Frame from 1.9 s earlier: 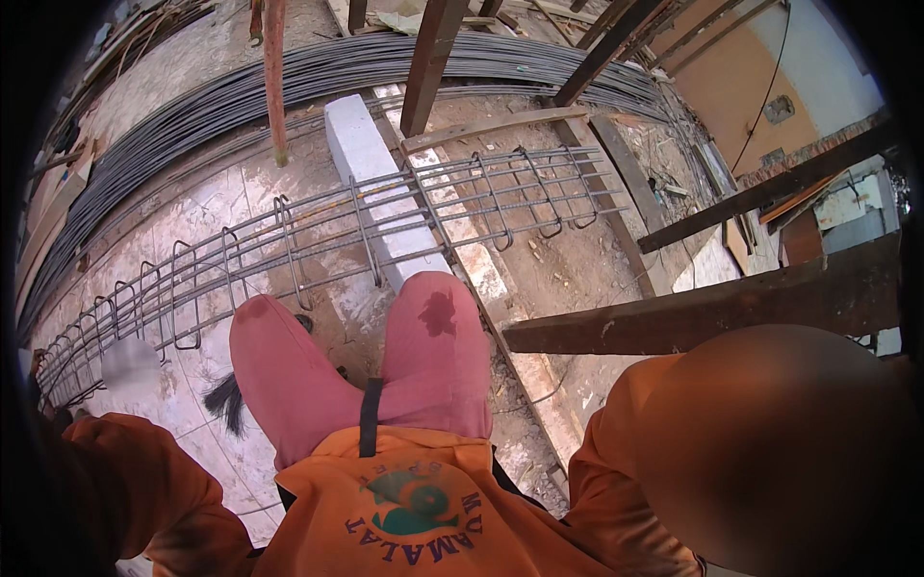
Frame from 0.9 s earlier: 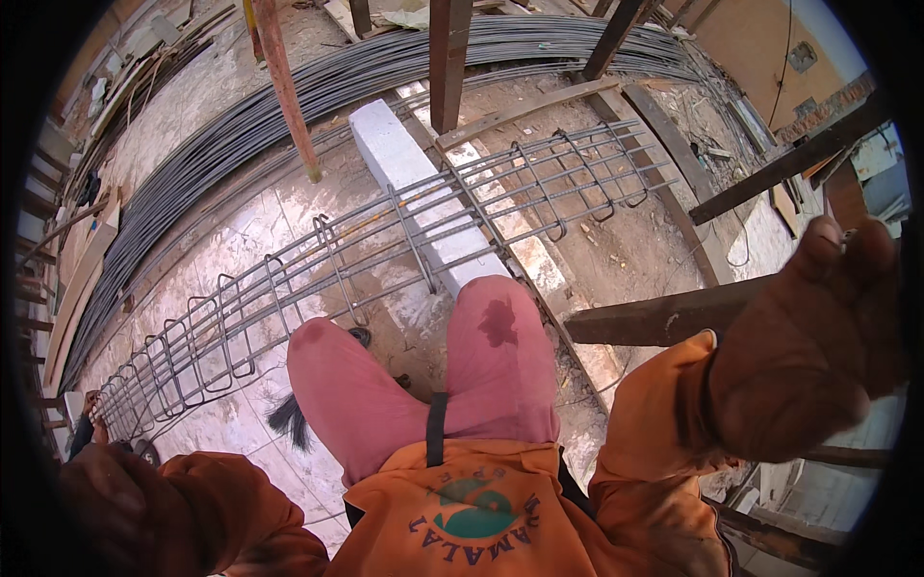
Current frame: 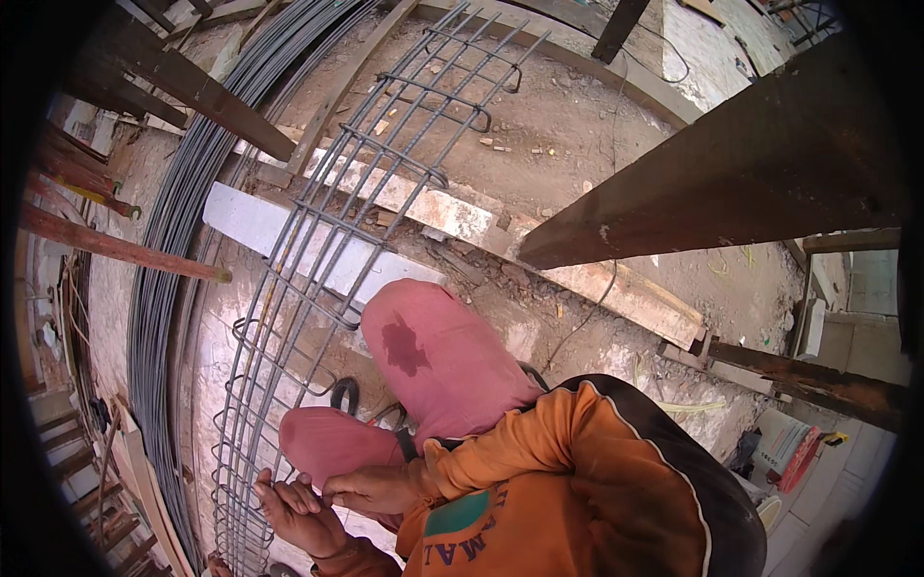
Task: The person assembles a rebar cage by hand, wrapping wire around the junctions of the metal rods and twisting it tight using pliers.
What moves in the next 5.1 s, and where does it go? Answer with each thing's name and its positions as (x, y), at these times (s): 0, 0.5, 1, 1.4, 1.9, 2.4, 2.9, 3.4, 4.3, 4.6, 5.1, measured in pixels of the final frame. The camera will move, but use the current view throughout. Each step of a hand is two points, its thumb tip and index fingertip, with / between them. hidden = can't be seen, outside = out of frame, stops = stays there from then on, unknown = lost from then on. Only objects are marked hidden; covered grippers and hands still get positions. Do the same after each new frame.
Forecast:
thin tie wire strand: (310, 493) hidden hidden hidden hidden hidden hidden (193, 488) (125, 372) (182, 373) (318, 452)
left hand: (254, 490)/(265, 472) outside outside outside/(162, 574) (169, 576)/(155, 558) (172, 572)/(163, 556) (172, 562)/(157, 542) (91, 451)/(78, 412) unknown
right hand: (335, 503)/(328, 501) (301, 544)/(286, 537) (437, 230)/(428, 210) (404, 254)/(393, 247) (424, 225)/(425, 212) (437, 188)/(443, 191) (453, 192)/(459, 179) (253, 513)/(231, 483) (269, 431)/(271, 440) (323, 424)/(327, 423) (393, 480)/(357, 428)

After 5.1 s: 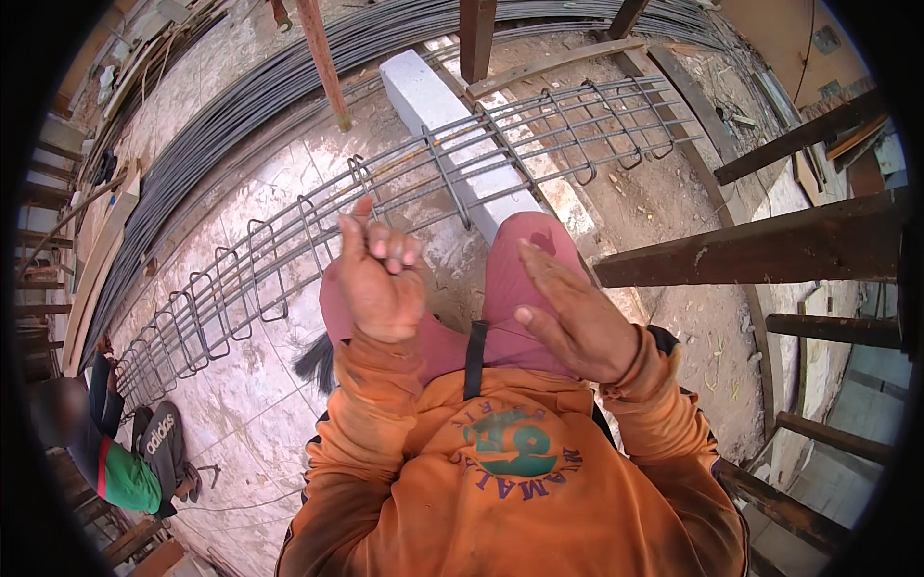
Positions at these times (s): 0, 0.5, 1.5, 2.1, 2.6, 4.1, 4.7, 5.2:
thin tie wire strand: (469, 260) (517, 272) (583, 246) (523, 229) (528, 217) hidden hidden hidden
left hand: (336, 219)/(367, 200) (467, 279)/(458, 269) (448, 234)/(431, 224) (456, 227)/(432, 223) (463, 229)/(434, 238) (464, 138)/(467, 112) (475, 134)/(484, 107) (477, 135)/(484, 111)
right hand: (530, 313)/(529, 257) (554, 301)/(539, 284) (612, 262)/(599, 242) (548, 245)/(536, 243) (541, 234)/(534, 237) (535, 193)/(541, 186) (536, 192)/(541, 190) (537, 198)/(542, 194)

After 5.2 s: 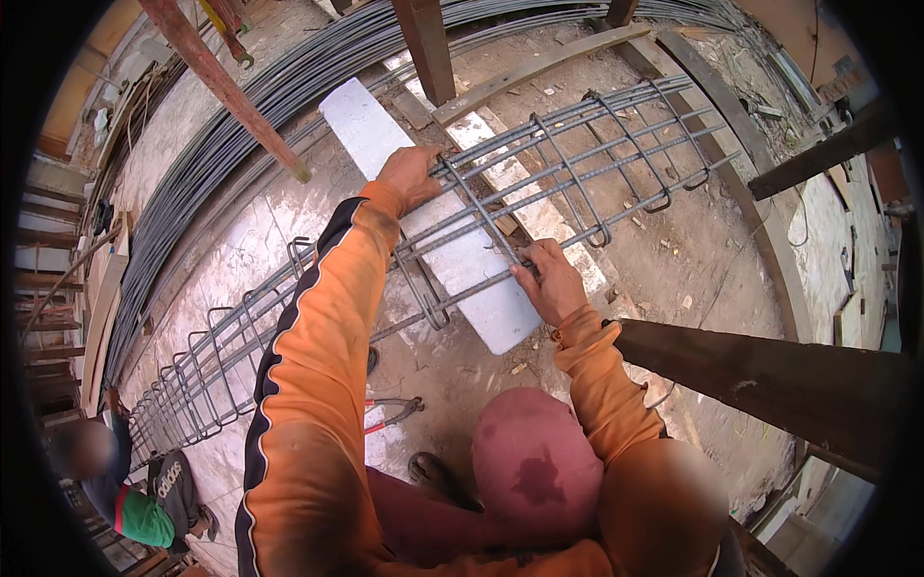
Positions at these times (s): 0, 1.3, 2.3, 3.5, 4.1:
thin tie wire strand: hidden (536, 288) (457, 310) (428, 306) (468, 309)
rectangular steel stirrup: (416, 281) (416, 281) (416, 281) (416, 281) (391, 264)
left hand: (435, 182)/(444, 146) (414, 341)/(401, 316) (428, 315)/(416, 293) (407, 313)/(413, 303) (444, 325)/(422, 310)
right hand: (517, 269)/(526, 259) (554, 322)/(546, 295) (467, 325)/(473, 305) (428, 308)/(439, 296) (486, 333)/(480, 313)

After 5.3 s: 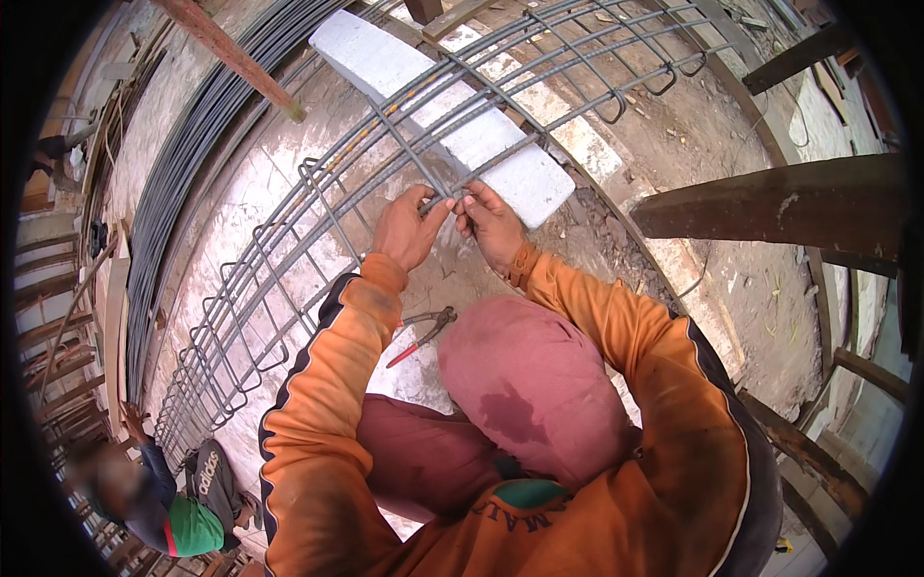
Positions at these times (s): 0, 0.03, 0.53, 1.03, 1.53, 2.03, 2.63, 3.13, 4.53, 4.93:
thin tie wire strand: (453, 205) (455, 203) (457, 195) (453, 200) (442, 205) (441, 219) (433, 207) (441, 206) (442, 203) (456, 204)
left hand: (449, 204)/(431, 203) (449, 203)/(432, 202) (454, 182)/(444, 175) (456, 179)/(447, 182) (433, 192)/(430, 192) (441, 237)/(438, 227) (425, 202)/(424, 208) (445, 189)/(439, 211) (437, 192)/(434, 196) (443, 203)/(441, 199)
right hand: (466, 198)/(456, 189) (467, 197)/(457, 191) (468, 199)/(457, 198) (462, 208)/(453, 191) (465, 217)/(454, 202) (446, 204)/(453, 218) (441, 209)/(450, 221) (441, 215)/(459, 220) (451, 213)/(470, 214) (471, 216)/(467, 225)

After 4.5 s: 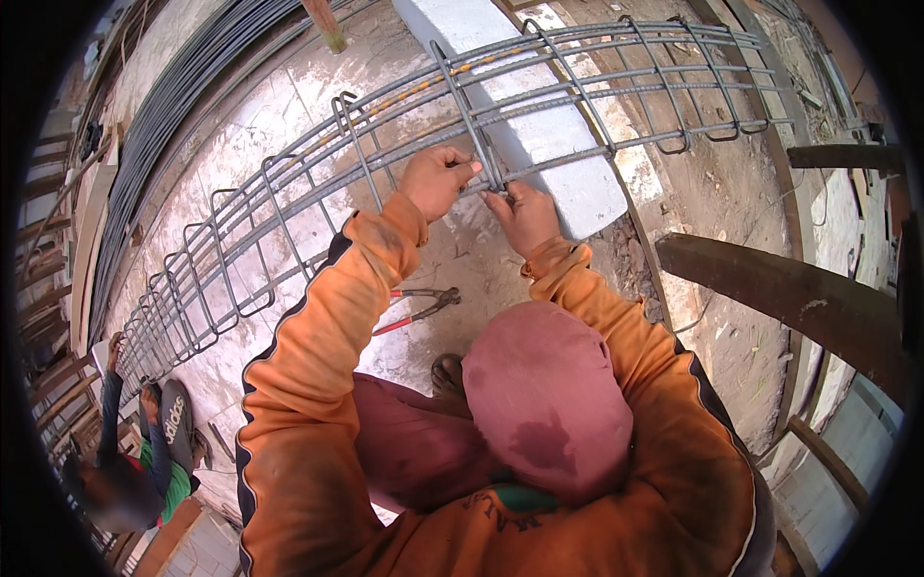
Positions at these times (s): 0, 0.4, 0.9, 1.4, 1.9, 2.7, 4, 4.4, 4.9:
thin tie wire strand: (484, 185) (523, 193) (458, 202) (469, 196) (503, 216) (550, 227) (427, 205) (465, 206) (475, 188)
left hand: (483, 172)/(477, 174) (492, 188)/(490, 182) (493, 193)/(499, 184) (495, 183)/(501, 169) (492, 177)/(485, 174) (524, 169)/(529, 158) (468, 204)/(486, 189) (439, 118)/(446, 94) (434, 52)/(431, 48)
right hand: (491, 198)/(508, 203) (520, 210)/(509, 217) (474, 199)/(490, 212) (474, 149)/(522, 166) (518, 166)/(531, 171) (512, 204)/(516, 213) (504, 191)/(524, 183) (513, 174)/(536, 187) (487, 189)/(502, 210)

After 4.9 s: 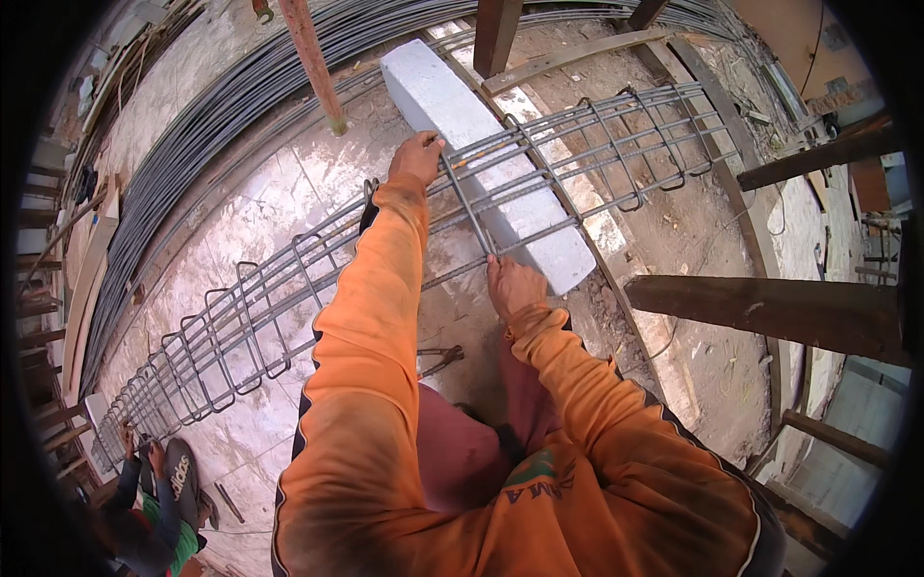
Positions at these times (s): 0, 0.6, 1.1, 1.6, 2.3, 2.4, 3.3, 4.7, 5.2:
thin tie wire strand: (491, 263) hidden hidden (497, 294) stops
rectangular steel stirrup: (466, 206) (464, 208) (462, 207) (463, 209) (470, 204) (469, 204) (470, 196) (472, 206) (469, 228)
left hand: (439, 140)/(435, 135) (436, 146)/(435, 141) (430, 144)/(428, 140) (428, 142)/(424, 138) (448, 138)/(443, 135) (445, 139)/(439, 134) (533, 302)/(520, 283) (457, 155)/(446, 137) (388, 343)/(390, 338)
right hand: (491, 259)/(502, 275) (499, 257)/(494, 274) (490, 255)/(475, 271) (509, 268)/(510, 244) (505, 265)/(506, 253) (503, 265)/(504, 254) (505, 259)/(519, 258) (490, 268)/(495, 274) (546, 321)/(545, 298)

